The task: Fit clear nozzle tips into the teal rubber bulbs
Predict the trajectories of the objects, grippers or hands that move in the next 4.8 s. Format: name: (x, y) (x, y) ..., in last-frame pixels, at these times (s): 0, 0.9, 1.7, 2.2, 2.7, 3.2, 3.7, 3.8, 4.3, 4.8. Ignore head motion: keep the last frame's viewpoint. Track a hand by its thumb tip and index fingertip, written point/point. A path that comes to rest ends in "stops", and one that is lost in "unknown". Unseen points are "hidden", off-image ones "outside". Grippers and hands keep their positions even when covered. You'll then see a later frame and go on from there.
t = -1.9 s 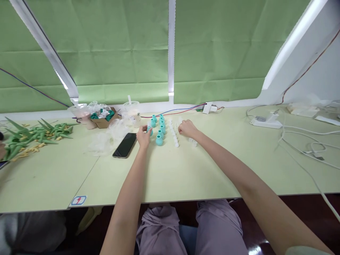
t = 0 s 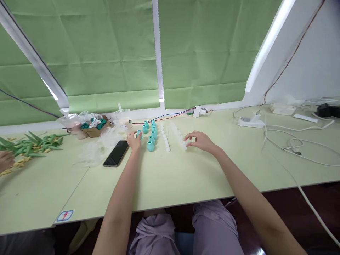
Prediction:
teal rubber bulb: (138, 133) (145, 133) (146, 134) (146, 134) (146, 134) (145, 130) (151, 127) (160, 131) (169, 141) (171, 141)
clear plastic nozzle tip: hidden hidden hidden hidden hidden (187, 135) (184, 136) (181, 134) (175, 136) (176, 139)
left hand: (140, 131)/(137, 131) (145, 131)/(143, 130) (136, 139)/(139, 143) unknown
right hand: (186, 143)/(184, 139) (187, 147)/(182, 141) (196, 136)/(194, 137) (189, 148)/(185, 140) (187, 153)/(186, 150) (191, 135)/(189, 132) (185, 138)/(183, 133) (182, 135)/(180, 131) (176, 137)/(175, 134) (178, 140)/(176, 137)

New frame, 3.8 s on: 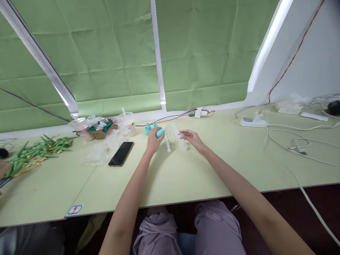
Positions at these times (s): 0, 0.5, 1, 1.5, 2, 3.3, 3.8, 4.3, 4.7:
teal rubber bulb: (160, 132) (169, 142) (171, 142) (173, 143) (172, 142) (141, 142) stops
clear plastic nozzle tip: (180, 135) (175, 137) (176, 140) (177, 141) (176, 140) (139, 136) (138, 140) (164, 133) (162, 134)
left hand: (163, 134)/(162, 130) (172, 143)/(171, 139) (174, 143)/(173, 140) (175, 144)/(176, 138) (176, 142)/(173, 131) (142, 136)/(138, 133) (143, 140)/(138, 136) (167, 137)/(164, 129) (164, 135)/(163, 132)
right hand: (181, 137)/(180, 133) (176, 138)/(175, 135) (177, 141)/(176, 139) (178, 142)/(175, 140) (176, 139)/(175, 137) (173, 144)/(169, 143) (170, 150)/(168, 150) (166, 133)/(167, 132) (168, 137)/(168, 136)

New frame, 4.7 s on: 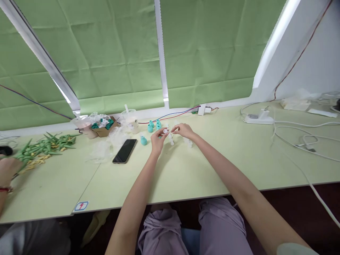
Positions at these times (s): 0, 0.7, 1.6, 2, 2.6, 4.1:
clear plastic nozzle tip: (166, 131) (166, 133) (172, 138) (175, 137) (176, 138) (181, 129)
left hand: (168, 132)/(167, 129) (168, 134)/(167, 131) (174, 139)/(174, 136) (174, 137)/(176, 134) (174, 137)/(176, 134) (145, 135)/(138, 134)
right hand: (173, 134)/(172, 133) (174, 133)/(173, 134) (175, 136)/(175, 137) (176, 137)/(176, 136) (177, 138)/(177, 137) (183, 129)/(180, 128)

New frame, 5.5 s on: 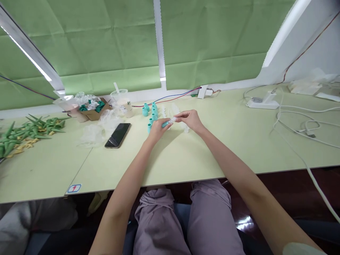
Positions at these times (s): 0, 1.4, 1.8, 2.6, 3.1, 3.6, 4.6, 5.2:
teal rubber bulb: (166, 124) (151, 119) (151, 119) (166, 128) stops
clear plastic nozzle tip: (173, 120) (148, 108) (148, 108) (169, 118) stops
left hand: (172, 124)/(172, 121) (149, 112)/(149, 108) (149, 112)/(150, 109) (169, 120)/(171, 118) (168, 117)/(171, 118) (168, 117)/(170, 118) (169, 117)/(166, 114) (168, 116)/(164, 117)
right hand: (174, 120)/(174, 116) (174, 118)/(173, 117) (172, 117)/(171, 119) (171, 116)/(171, 116) (169, 116)/(168, 116) (168, 116)/(172, 111) (169, 117)/(167, 117) (169, 116)/(166, 117)

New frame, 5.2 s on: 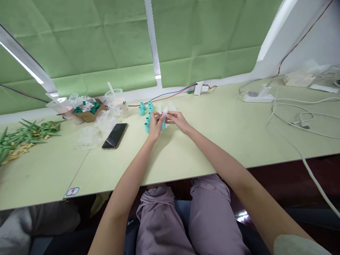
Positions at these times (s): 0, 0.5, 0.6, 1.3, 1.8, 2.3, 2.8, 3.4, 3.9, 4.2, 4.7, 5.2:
teal rubber bulb: (163, 125) (163, 125) (163, 124) (204, 102) stops
clear plastic nozzle tip: (165, 114) (165, 114) (165, 113) (192, 101) (207, 93) stops
clear plastic nozzle tip: hidden hidden hidden (183, 128) (183, 128) (183, 128) (183, 128) (183, 128) (188, 123) (193, 123) (176, 115) (158, 116)
left hand: (164, 115)/(160, 115) (161, 114)/(158, 114) (159, 113)/(157, 113) (129, 120)/(130, 119) (133, 121)/(135, 119) (133, 121)/(135, 120) (129, 121)/(131, 120) (132, 121)/(134, 119) (131, 121)/(134, 119) (132, 121)/(134, 119) (131, 113)/(132, 111) (157, 115)/(156, 113)
right hand: (165, 115)/(162, 115) (163, 119)/(159, 114) (162, 119)/(160, 115) (204, 101)/(206, 98) (205, 95)/(214, 86) (150, 115)/(147, 115) (137, 108)/(135, 106) (182, 129)/(181, 127) (187, 124)/(187, 122) (189, 125)/(190, 125) (174, 115)/(174, 113) (163, 115)/(161, 113)

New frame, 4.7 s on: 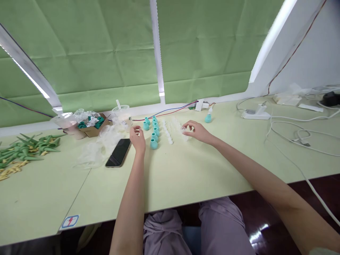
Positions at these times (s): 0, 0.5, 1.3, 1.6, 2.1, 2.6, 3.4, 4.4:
clear plastic nozzle tip: (184, 131) (165, 131) (165, 133) (169, 133) (173, 136) (174, 134) stops
left hand: (140, 129)/(140, 127) (166, 132)/(165, 129) (167, 134)/(166, 131) (173, 135)/(172, 132) (179, 137)/(177, 134) (176, 133)/(177, 130) (178, 134)/(176, 132) (178, 134)/(177, 128)
right hand: (183, 133)/(183, 130) (171, 132)/(169, 129) (171, 126)/(172, 126) (173, 132)/(174, 133) (176, 134)/(176, 135) (178, 135)/(177, 134) (180, 135)/(174, 131) (180, 132)/(175, 130)

